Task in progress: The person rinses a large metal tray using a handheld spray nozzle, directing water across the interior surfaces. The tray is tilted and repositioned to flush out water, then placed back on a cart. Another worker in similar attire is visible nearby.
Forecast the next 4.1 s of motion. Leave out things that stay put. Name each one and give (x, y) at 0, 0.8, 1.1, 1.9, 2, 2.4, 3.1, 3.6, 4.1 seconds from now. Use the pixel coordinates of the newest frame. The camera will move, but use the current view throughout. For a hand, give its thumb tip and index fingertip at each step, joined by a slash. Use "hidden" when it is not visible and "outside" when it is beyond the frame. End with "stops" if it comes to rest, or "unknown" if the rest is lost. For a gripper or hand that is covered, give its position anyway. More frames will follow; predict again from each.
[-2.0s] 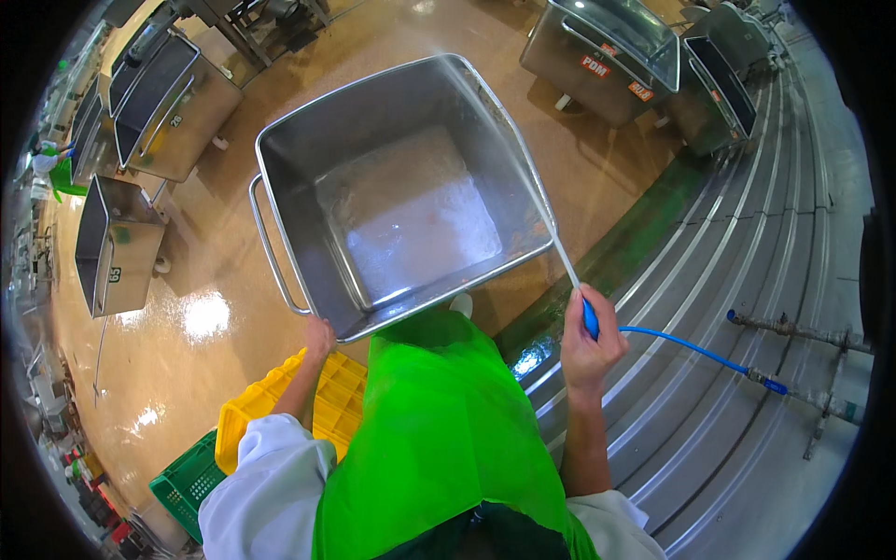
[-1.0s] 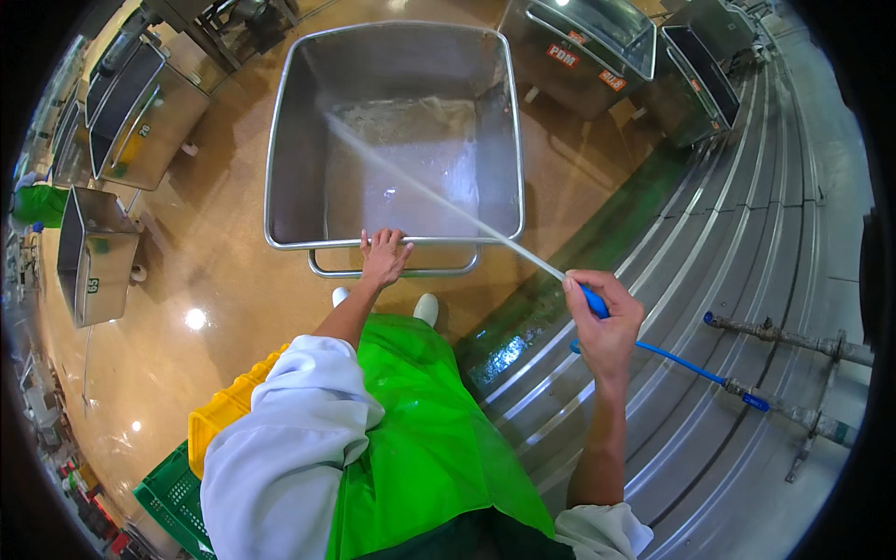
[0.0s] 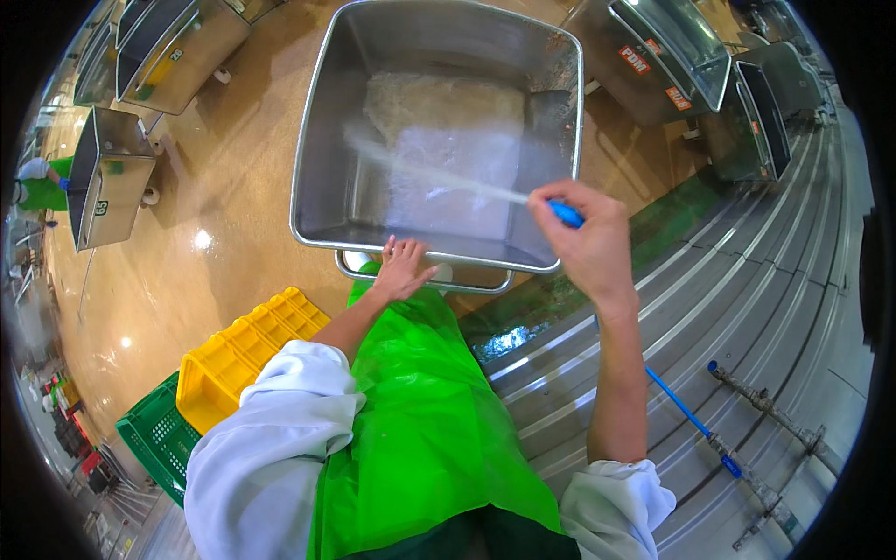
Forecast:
stainless steel wheeled tub: (438, 144) (415, 164) (412, 160) (432, 152) (432, 154) (429, 162) (428, 145) (410, 132) (422, 126)
blue spray nozzle with hose: (564, 213) (474, 204) (518, 204) (517, 257) (518, 258) (599, 250) (539, 270) (481, 255) (486, 251)
left hand: (437, 269)/(427, 246) (346, 200)/(352, 211) (337, 202)/(343, 218) (392, 181)/(376, 189) (380, 186)/(365, 190) (341, 232)/(322, 230) (353, 235)/(345, 220) (420, 240)/(416, 216) (467, 215)/(453, 202)
right hand: (535, 203)/(541, 200) (454, 200)/(460, 196) (491, 198)/(498, 198) (490, 250)/(494, 247) (494, 244)/(497, 241) (574, 229)/(575, 225) (509, 253)/(512, 246) (457, 241)/(464, 234) (461, 237)/(469, 231)

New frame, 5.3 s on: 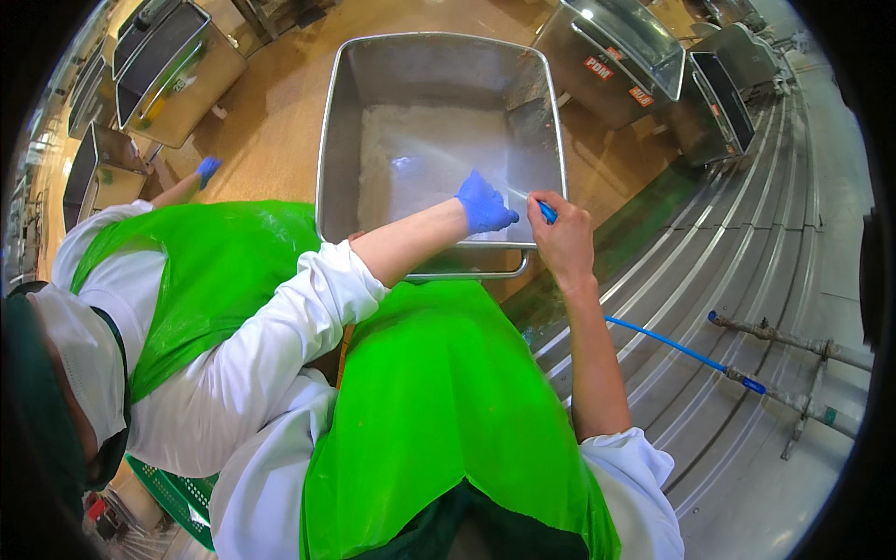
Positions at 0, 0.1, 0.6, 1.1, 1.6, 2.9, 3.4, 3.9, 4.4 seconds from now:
blue spray nozzle with hose: (546, 211) (556, 209) (566, 203) (551, 200) (538, 204) (599, 184) (604, 153) (605, 144) (571, 139)
left hand: (516, 224)/(488, 212) (521, 224)/(494, 211) (538, 197)/(529, 206) (504, 178)/(504, 198) (476, 241)/(456, 228) (434, 231)/(443, 221) (358, 250)/(353, 238) stops
right hand: (535, 199)/(537, 196) (543, 197)/(545, 194) (549, 193)/(552, 192) (532, 192)/(535, 189) (520, 197)/(521, 194) (593, 174)/(597, 176) (597, 139)/(599, 139) (594, 125)/(594, 125) (554, 122)/(556, 123)

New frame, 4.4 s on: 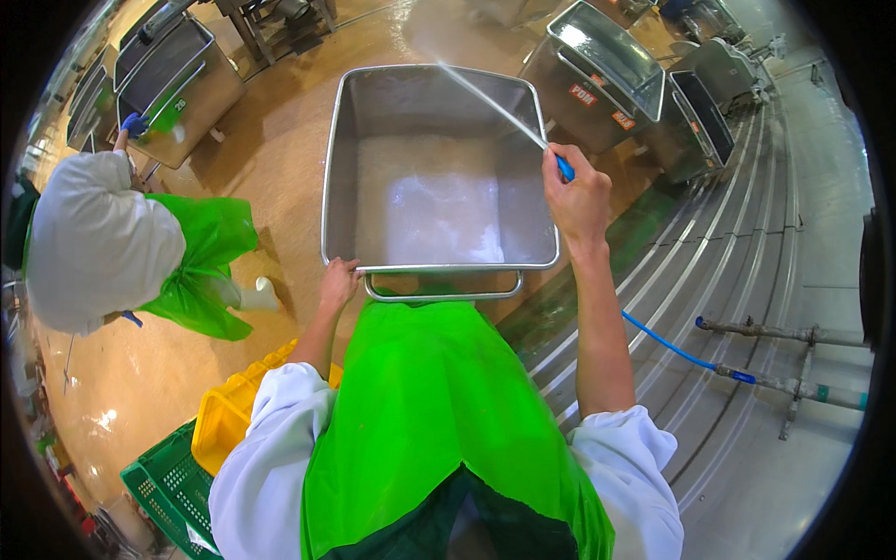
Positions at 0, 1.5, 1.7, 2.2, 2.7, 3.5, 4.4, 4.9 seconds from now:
blue spray nozzle with hose: (564, 167) (556, 193) (547, 200) (586, 218) (588, 219) (608, 258) (610, 290) (591, 281)
left hand: (362, 272)/(356, 263) (361, 274)/(357, 264) (360, 273)/(357, 266) (362, 274)/(357, 268) (360, 275)/(356, 268) (426, 300)/(413, 294) (375, 285)/(365, 272) (370, 309)/(361, 298)
right hand: (550, 152)/(551, 152) (534, 178)/(536, 174) (529, 188)/(531, 184) (571, 203)/(572, 200) (576, 209)/(578, 207) (601, 240)/(603, 233) (602, 274)/(604, 267) (576, 269)/(576, 261)

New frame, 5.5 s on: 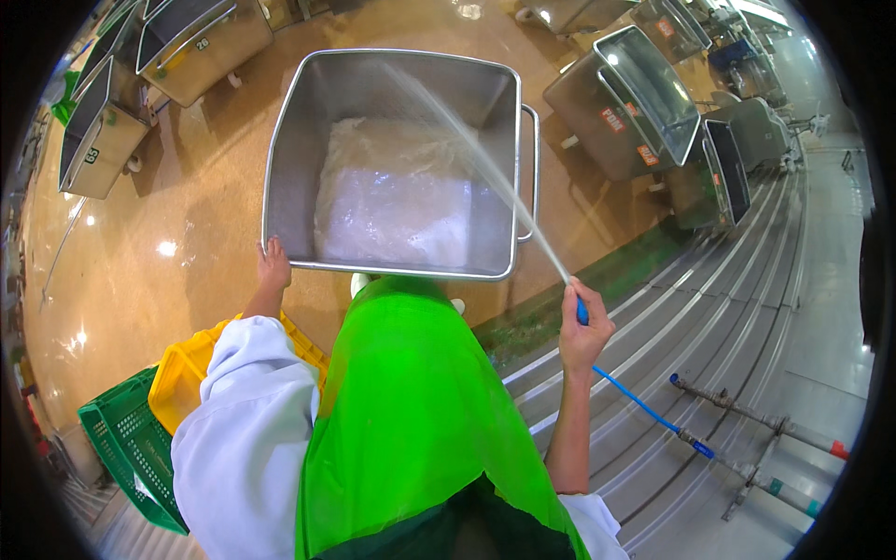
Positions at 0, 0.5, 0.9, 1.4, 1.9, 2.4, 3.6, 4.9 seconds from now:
stainless steel wheeled tub: (395, 168) (374, 167) (356, 164) (352, 163) (354, 163) (358, 165) (398, 164) (422, 124)
blue spray nozzle with hose: (581, 309) (552, 301) (524, 269) (539, 269) (566, 263) (570, 251) (558, 331) (587, 293)
left hand: (287, 264)/(283, 246) (383, 298)/(397, 267) (370, 296)/(380, 259) (372, 300)/(383, 259) (377, 285)/(381, 260) (258, 249)/(242, 241) (383, 304)/(371, 291) (393, 244)/(398, 214)
right hand: (566, 291)/(570, 284) (545, 282)/(551, 274) (518, 250)/(522, 241) (524, 247)/(528, 238) (556, 245)/(560, 238) (556, 232)/(561, 228) (549, 318)/(551, 317) (576, 269)/(580, 264)

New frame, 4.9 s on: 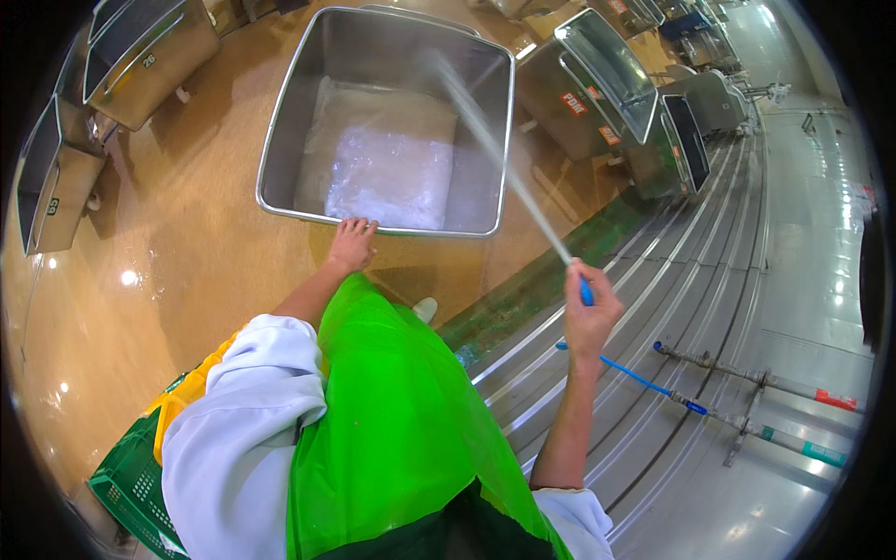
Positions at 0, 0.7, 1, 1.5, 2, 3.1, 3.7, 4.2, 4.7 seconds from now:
stainless steel wheeled tub: (391, 126) (390, 123) (390, 124) (390, 121) (391, 136) (400, 130) (379, 166) (315, 187) (288, 187)
blue spray nozzle with hose: (585, 290) (566, 296) (561, 287) (538, 285) (518, 351) (526, 358) (569, 341) (569, 347) (580, 293)
left hand: (375, 252)/(375, 222) (377, 253)/(375, 216) (375, 256)/(372, 217) (382, 187)/(391, 189) (370, 253)/(361, 247) (489, 222)/(470, 218) (401, 305)/(389, 301) (318, 327)/(302, 307) (373, 285)/(352, 285)
right hand: (574, 270)/(576, 264) (559, 276)/(562, 268) (548, 273)/(550, 263) (527, 273)/(528, 265) (506, 336)/(505, 333) (522, 348)/(523, 344) (565, 328)/(564, 324) (563, 335)/(562, 335) (568, 283)/(570, 287)

